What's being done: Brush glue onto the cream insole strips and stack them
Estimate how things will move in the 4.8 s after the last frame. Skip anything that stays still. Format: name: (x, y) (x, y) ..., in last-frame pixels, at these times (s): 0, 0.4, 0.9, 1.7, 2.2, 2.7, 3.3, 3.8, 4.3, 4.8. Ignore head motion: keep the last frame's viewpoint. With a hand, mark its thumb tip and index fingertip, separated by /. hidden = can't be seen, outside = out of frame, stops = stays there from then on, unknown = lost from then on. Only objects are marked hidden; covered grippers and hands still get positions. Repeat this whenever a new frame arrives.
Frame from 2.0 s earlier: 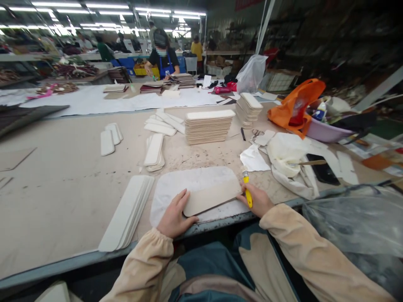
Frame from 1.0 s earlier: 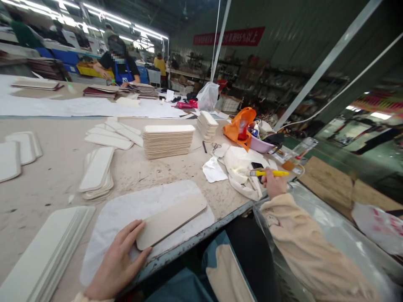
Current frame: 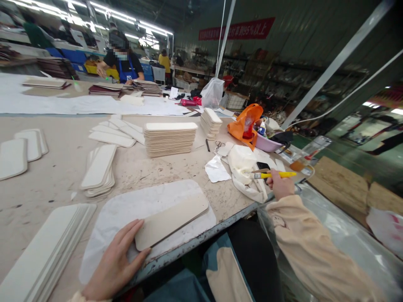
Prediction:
yellow-handled glue brush: (272, 174) (229, 198) (162, 223) (212, 201) (172, 224) (220, 199) (164, 246) (182, 220) (192, 218) (220, 199)
left hand: (146, 247)/(143, 221) (146, 251)/(139, 217) (147, 252)/(134, 216) (146, 249)/(137, 216) (147, 251)/(139, 216) (147, 249)/(141, 217) (148, 251)/(135, 216) (146, 251)/(136, 215) (148, 248)/(139, 216) (147, 248)/(141, 217)
right hand: (273, 167)/(267, 175) (235, 188)/(232, 198) (163, 214)/(162, 220) (211, 196)/(208, 201) (172, 214)/(172, 224) (217, 195)/(216, 203) (157, 248)/(158, 241) (180, 214)/(179, 225) (193, 212)/(190, 220) (216, 196)/(213, 199)

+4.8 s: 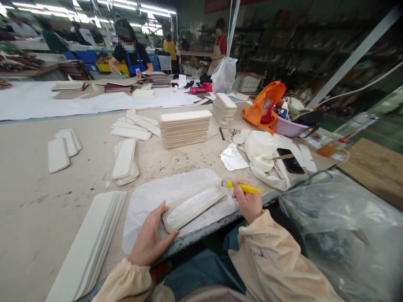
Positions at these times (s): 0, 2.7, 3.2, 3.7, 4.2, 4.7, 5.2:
yellow-handled glue brush: (240, 186) (240, 204) (242, 192) (228, 185) (226, 186) (226, 185) (209, 197)
cream insole top strip: (81, 247) (173, 225) (206, 227) (195, 203) (195, 204) (195, 204) (192, 207)
left hand: (173, 228)/(165, 202) (150, 247)/(154, 249) (188, 248)/(187, 237) (172, 213)/(164, 209) stops
right hand: (236, 183)/(232, 186) (236, 211)/(234, 201) (230, 195)/(238, 194) (220, 185)/(225, 185) (217, 186)/(222, 185) (218, 186)/(221, 184) (203, 205)/(204, 203)

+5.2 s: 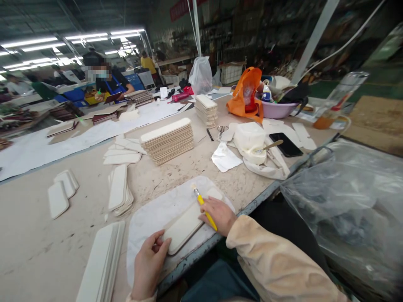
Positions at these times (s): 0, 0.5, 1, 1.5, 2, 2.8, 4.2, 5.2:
yellow-handled glue brush: (205, 208) (221, 190) (220, 188) (224, 186) (231, 184) (238, 183) (238, 183) hidden
beige insole base strip: (191, 224) (191, 224) (191, 224) (190, 222) (192, 222) (203, 219) (201, 223) outside
cream insole top strip: (190, 221) (191, 220) (191, 220) (188, 220) (191, 221) (204, 218) (202, 222) outside
left hand: (170, 236)/(164, 233) (170, 237)/(164, 232) (170, 238)/(164, 235) (163, 239)/(160, 238) (162, 236)/(160, 236) (172, 238)/(177, 227) (180, 246)/(176, 228) outside/(175, 290)
right hand: (200, 218)/(201, 215) (216, 197)/(217, 193) (215, 196)/(217, 191) (215, 196)/(221, 188) (220, 192)/(230, 188) (227, 188)/(237, 183) (226, 188)/(236, 184) unknown

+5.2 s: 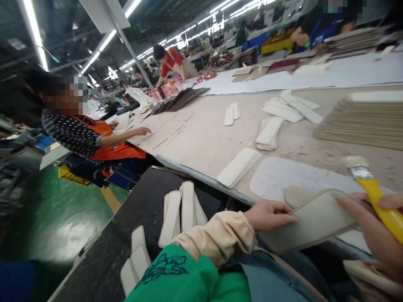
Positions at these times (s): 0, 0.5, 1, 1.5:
beige insole base strip: (309, 225) (181, 207) (195, 190) hidden
cream insole top strip: (310, 223) (181, 205) (195, 189) hidden
left hand: (306, 223)/(301, 220) (183, 197)/(183, 198) (205, 194)/(206, 187) (300, 208)/(310, 205)

